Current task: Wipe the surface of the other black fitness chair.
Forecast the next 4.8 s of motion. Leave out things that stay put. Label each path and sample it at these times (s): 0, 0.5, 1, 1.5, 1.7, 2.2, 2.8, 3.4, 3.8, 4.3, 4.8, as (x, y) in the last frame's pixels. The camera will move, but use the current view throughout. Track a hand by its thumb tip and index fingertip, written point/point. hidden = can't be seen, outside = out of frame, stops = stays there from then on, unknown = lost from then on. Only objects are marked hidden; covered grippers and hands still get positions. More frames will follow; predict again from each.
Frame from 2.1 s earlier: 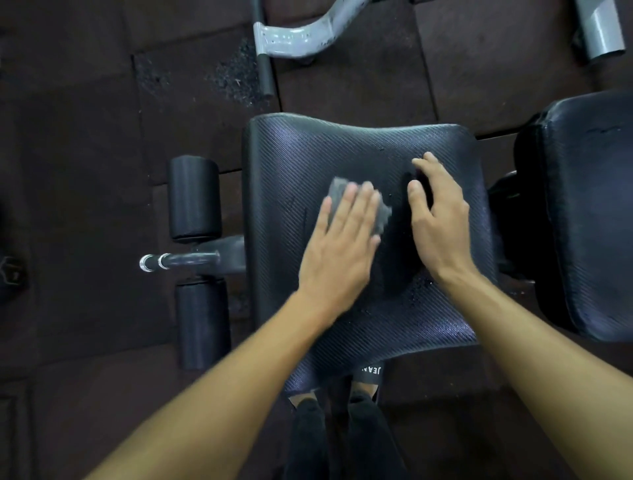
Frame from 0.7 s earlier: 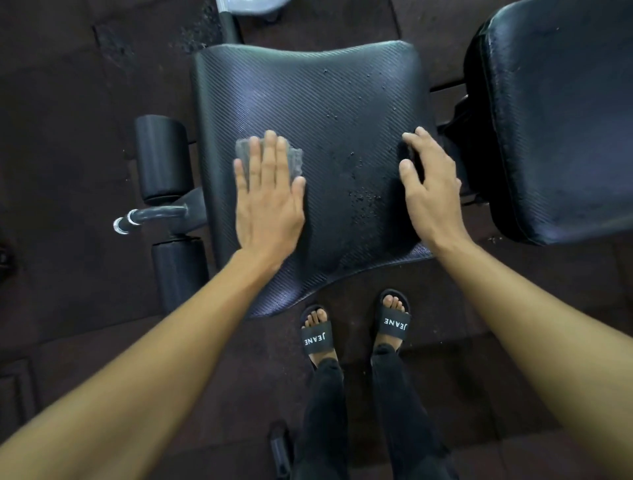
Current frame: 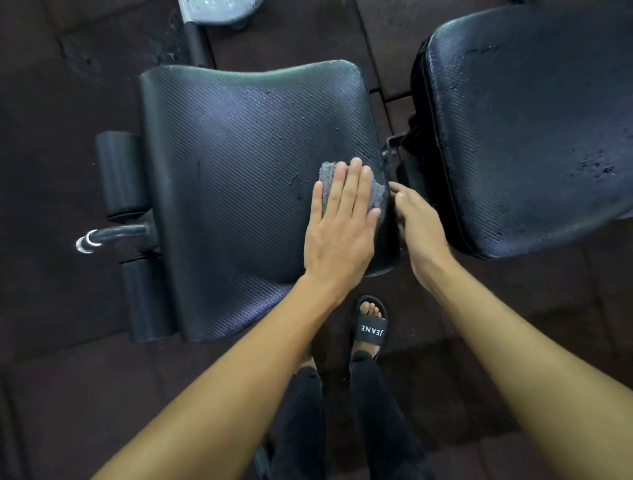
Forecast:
gray cleaning cloth: (352, 193) (343, 191) (343, 167) (286, 128) (330, 71) (307, 145) (470, 147) (512, 158) (518, 167) (490, 182) (465, 91)
left hand: (370, 208)/(359, 170) (208, 171)/(191, 139) (207, 172)/(188, 139) (207, 172)/(188, 140) (208, 173)/(189, 141) (210, 171)/(192, 138) (378, 168)/(377, 135) (470, 195)/(450, 162) (550, 156)/(502, 133) (527, 186)/(485, 159) (497, 89)/(462, 56)
right hand: (394, 196)/(383, 185) (304, 200)/(337, 164) (332, 183)/(333, 147) (285, 146)/(281, 112) (308, 84)/(313, 55) (301, 172)/(294, 137) (470, 173)/(473, 125) (504, 188)/(492, 152) (582, 130)/(574, 101) (577, 134)/(576, 100) (588, 117)/(581, 96)

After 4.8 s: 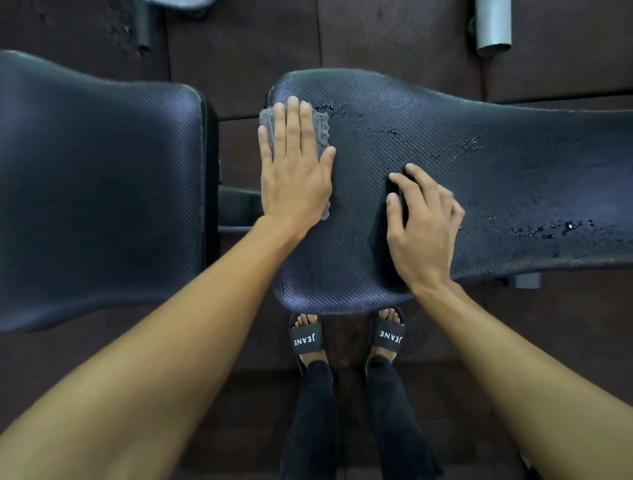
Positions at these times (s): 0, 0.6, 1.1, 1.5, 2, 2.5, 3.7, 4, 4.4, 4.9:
gray cleaning cloth: (295, 144) (367, 120) (352, 88) (394, 179) (406, 139) (316, 201) (455, 198) (499, 232) (477, 179) (616, 141)
left hand: (323, 149)/(295, 110) (394, 146)/(373, 103) (389, 104)/(360, 68) (402, 190)/(382, 149) (427, 157)/(409, 116) (333, 196)/(307, 162) (489, 212)/(461, 175) (466, 203)/(452, 171) (386, 185)/(371, 151) (397, 186)/(385, 148)
right hand: (396, 197)/(400, 174) (432, 143)/(432, 113) (480, 151)/(472, 124) (498, 174)/(501, 140) (496, 175)/(496, 140) (496, 175)/(498, 141) (556, 190)/(546, 163) (536, 225)/(525, 200) (441, 194)/(450, 158) (586, 172)/(595, 135)

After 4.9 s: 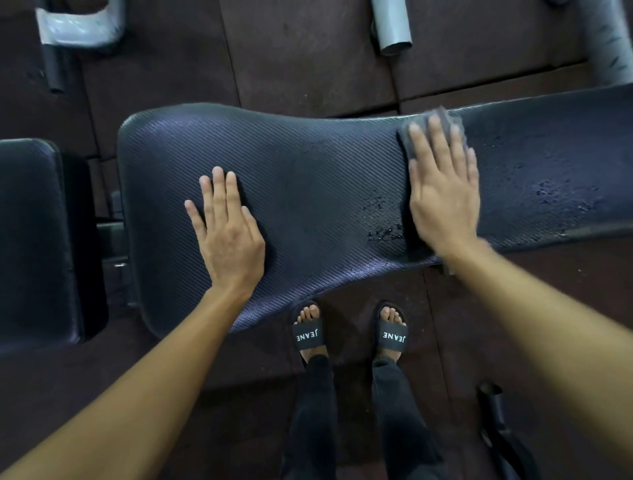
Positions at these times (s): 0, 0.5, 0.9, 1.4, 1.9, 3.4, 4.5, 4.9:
gray cleaning cloth: (433, 142) (344, 160) (376, 218) (383, 159) (377, 176) (502, 157) outside outside
left hand: (246, 208)/(230, 174) (267, 206)/(249, 174) (263, 205)/(248, 175) (262, 209)/(249, 176) (273, 206)/(259, 172) (432, 181)/(423, 143) (514, 164)/(502, 131) (513, 164)/(501, 132)
right hand: (415, 172)/(420, 137) (325, 174)/(318, 139) (352, 239)/(354, 203) (366, 175)/(369, 140) (359, 190)/(344, 162) (482, 167)/(475, 135) (621, 96)/(618, 65) outside

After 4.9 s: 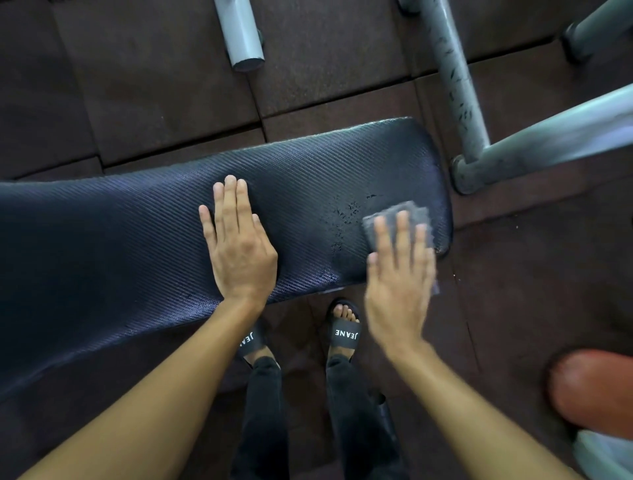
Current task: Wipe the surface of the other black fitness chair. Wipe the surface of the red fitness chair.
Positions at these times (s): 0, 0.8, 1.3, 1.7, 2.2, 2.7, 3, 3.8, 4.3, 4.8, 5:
gray cleaning cloth: (400, 238) (307, 239) (316, 206) (249, 258) (205, 289) hidden hidden hidden hidden hidden hidden
left hand: (247, 217)/(231, 184) (233, 220)/(224, 185) (156, 239)/(139, 206) (157, 238)/(143, 206) (68, 287)/(69, 249) unknown
right hand: (378, 255)/(388, 221) (285, 257)/(285, 221) (283, 217)/(300, 180) (229, 287)/(217, 251) (179, 253)/(173, 234) unknown

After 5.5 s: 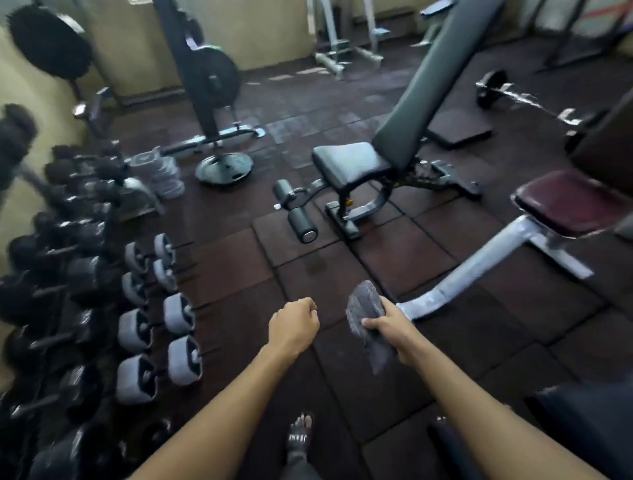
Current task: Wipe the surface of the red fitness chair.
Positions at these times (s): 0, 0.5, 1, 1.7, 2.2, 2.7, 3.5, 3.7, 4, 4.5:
gray cleaning cloth: (369, 323) (452, 274) (538, 236) (563, 190) (561, 210) (571, 203) (604, 204) (577, 204) (587, 198) (577, 195)
left hand: (313, 304)/(317, 303) (420, 238)/(422, 244) (508, 198)/(509, 206) (544, 171)/(547, 177) (546, 191)/(549, 185) stops
right hand: (366, 321)/(362, 301) (448, 271)/(457, 259) (537, 230)/(543, 223) (563, 187)/(570, 185) (554, 216)/(565, 206) (568, 203)/(573, 200) (600, 203)/(611, 203) (567, 200)/(575, 198) (585, 193)/(593, 192) (570, 190)/(575, 188)

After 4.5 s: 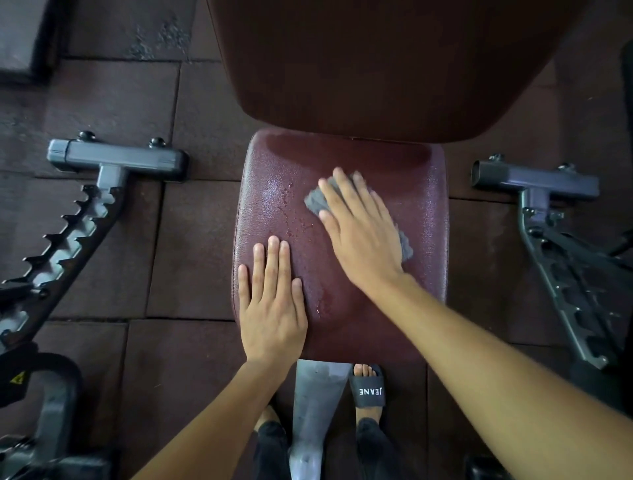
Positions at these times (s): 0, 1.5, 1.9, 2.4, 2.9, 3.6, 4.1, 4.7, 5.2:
gray cleaning cloth: (351, 214) (335, 272) (275, 297) (306, 220) (274, 183) (277, 175) (329, 269) (315, 240) (151, 366)
left hand: (290, 279)/(275, 245) (354, 295)/(338, 256) (282, 297)/(260, 262) (332, 235)/(311, 200) (297, 180)/(272, 152) (295, 177)/(266, 150) (303, 257)/(287, 224) (254, 274)/(244, 241) (64, 399)/(73, 347)
right hand: (329, 214)/(329, 186) (395, 247)/(385, 221) (390, 250)/(386, 221) (387, 250)/(386, 221) (387, 196)/(399, 170) (387, 197)/(399, 170) (361, 226)/(365, 201) (303, 258)/(315, 226) (134, 323)/(113, 293)

